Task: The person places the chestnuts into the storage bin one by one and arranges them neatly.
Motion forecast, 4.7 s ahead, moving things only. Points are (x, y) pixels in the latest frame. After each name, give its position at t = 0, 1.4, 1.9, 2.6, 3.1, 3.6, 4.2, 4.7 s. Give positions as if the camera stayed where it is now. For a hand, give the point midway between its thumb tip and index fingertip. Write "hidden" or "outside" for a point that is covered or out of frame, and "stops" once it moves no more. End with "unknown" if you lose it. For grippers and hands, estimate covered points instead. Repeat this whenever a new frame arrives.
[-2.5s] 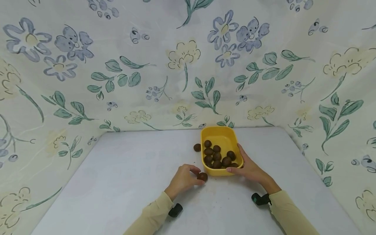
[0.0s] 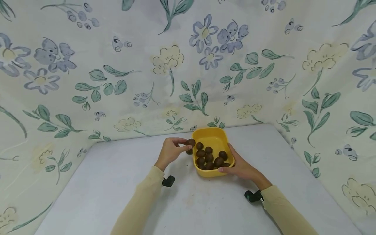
brown chestnut: (191, 142) (203, 143) (204, 146) (207, 148) stops
left hand: (180, 144) (193, 144) (195, 145) (195, 147) (193, 141) (177, 135) (175, 143) (177, 147)

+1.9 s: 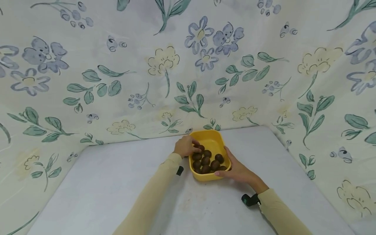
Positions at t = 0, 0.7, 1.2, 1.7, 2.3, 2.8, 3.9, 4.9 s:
brown chestnut: (185, 153) (185, 153) (185, 153) (185, 153) (185, 153) (185, 153) (184, 153) (182, 134)
left hand: (191, 147) (191, 149) (189, 143) (172, 137) (171, 146) (173, 149) (175, 154) (173, 135)

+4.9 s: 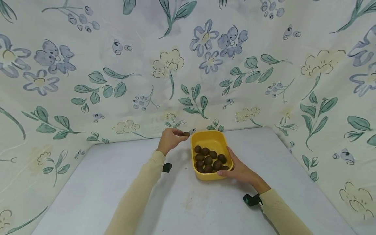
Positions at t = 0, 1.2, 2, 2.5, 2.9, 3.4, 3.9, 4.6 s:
brown chestnut: (186, 134) (213, 134) (216, 144) (218, 149) stops
left hand: (177, 135) (202, 135) (206, 143) (208, 148) (209, 148) (209, 148) (204, 137) (169, 142)

